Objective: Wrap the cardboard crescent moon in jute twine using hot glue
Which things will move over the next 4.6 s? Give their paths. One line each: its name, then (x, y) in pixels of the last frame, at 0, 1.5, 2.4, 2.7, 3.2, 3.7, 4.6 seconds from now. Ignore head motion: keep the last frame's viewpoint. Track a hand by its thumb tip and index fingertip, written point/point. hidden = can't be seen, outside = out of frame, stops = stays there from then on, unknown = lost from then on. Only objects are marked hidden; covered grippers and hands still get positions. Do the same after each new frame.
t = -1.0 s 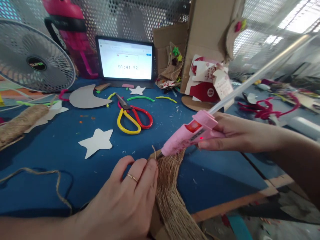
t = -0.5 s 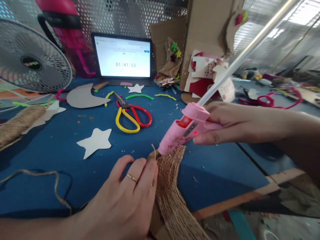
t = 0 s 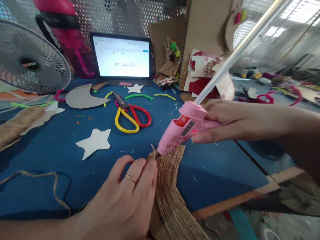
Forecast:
pink hot glue gun: (185, 127) (185, 119) (186, 117) (186, 117) (188, 117) (195, 110) (202, 101)
left hand: (175, 227)/(155, 172) (171, 225)/(155, 172) (172, 227)/(155, 173) (166, 227)/(156, 173) (161, 228)/(156, 173) (152, 191)/(158, 171) (146, 175)/(157, 166)
right hand: (191, 139)/(218, 133) (193, 130)/(218, 124) (194, 128)/(216, 127) (196, 127)/(218, 126) (197, 127)/(216, 129) unknown

